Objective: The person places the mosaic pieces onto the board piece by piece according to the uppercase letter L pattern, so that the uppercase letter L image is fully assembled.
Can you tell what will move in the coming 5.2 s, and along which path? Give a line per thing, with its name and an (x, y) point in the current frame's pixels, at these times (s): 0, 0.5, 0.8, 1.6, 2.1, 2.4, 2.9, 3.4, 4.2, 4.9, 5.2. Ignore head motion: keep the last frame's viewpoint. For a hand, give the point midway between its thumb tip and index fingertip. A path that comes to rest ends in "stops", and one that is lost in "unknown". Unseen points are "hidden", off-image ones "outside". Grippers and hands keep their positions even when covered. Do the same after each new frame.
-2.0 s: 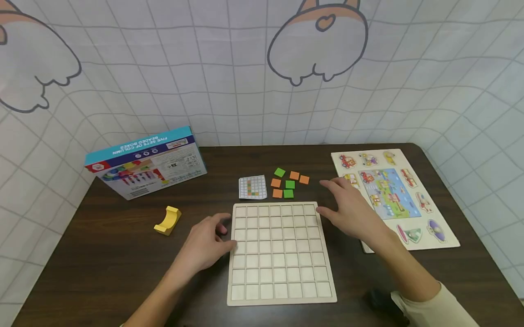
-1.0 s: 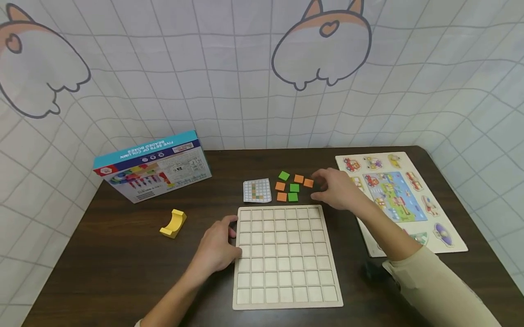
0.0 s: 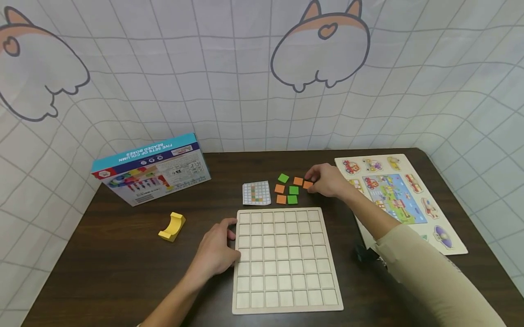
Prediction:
orange square mosaic tile: (308, 185) (307, 186) (308, 185) (310, 187) (306, 192) (300, 195) (289, 204) (278, 217) (270, 224) (266, 226) (267, 227)
right hand: (305, 183) (304, 184) (305, 184) (306, 187) (303, 191) (299, 194) (288, 205) (278, 218) (269, 225) stops

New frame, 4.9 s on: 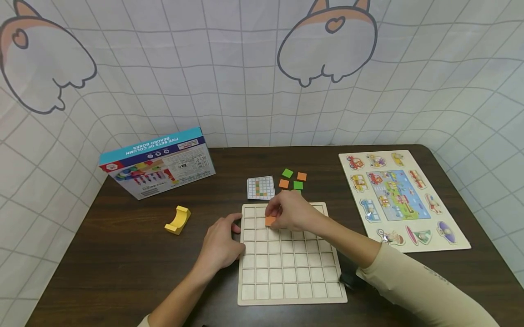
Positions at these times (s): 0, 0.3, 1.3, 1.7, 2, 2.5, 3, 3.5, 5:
right hand: (270, 221) (272, 221) (272, 221) (273, 221) (273, 222) (273, 218) (280, 207) (291, 194) (295, 194)

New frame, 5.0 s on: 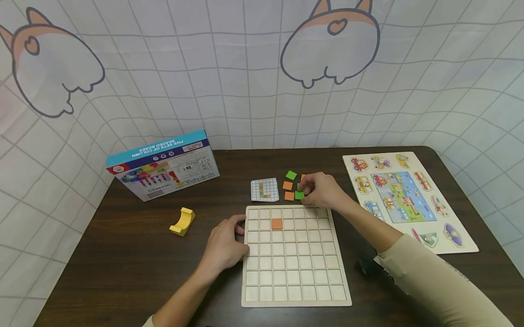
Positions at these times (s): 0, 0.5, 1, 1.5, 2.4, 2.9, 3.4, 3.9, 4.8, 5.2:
green square mosaic tile: (300, 195) (299, 197) (299, 197) (299, 196) (300, 196) (298, 199) (295, 204) (291, 212) (282, 224) (279, 228)
right hand: (299, 195) (299, 196) (299, 196) (298, 196) (300, 196) (297, 199) (294, 205) (290, 212) (281, 225) (279, 228)

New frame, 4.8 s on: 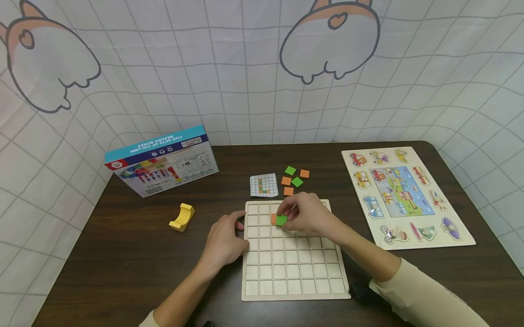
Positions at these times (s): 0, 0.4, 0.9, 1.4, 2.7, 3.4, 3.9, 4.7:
green square mosaic tile: (282, 220) (279, 224) (278, 226) (277, 226) (276, 228) stops

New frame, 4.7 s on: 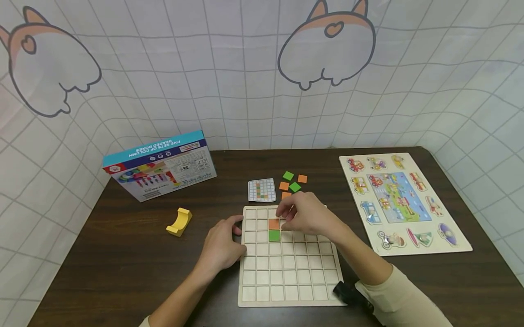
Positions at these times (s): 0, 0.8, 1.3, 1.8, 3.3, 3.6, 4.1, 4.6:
right hand: (280, 221) (290, 205) (289, 199) (284, 196) (286, 196) (286, 196) (287, 196) (286, 202)

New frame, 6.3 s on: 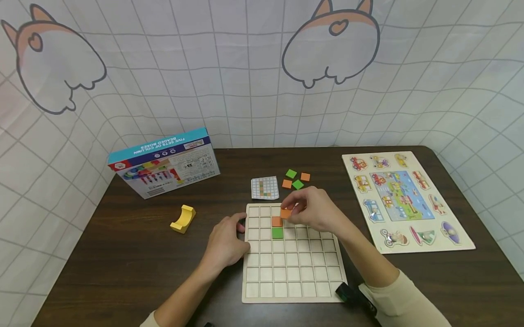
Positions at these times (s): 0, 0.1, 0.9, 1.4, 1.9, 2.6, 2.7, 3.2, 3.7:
orange square mosaic tile: (286, 213) (286, 215) (282, 226) (281, 233) (279, 237) (278, 243) stops
right hand: (285, 213) (285, 215) (282, 225) (280, 232) (280, 237) (278, 242) stops

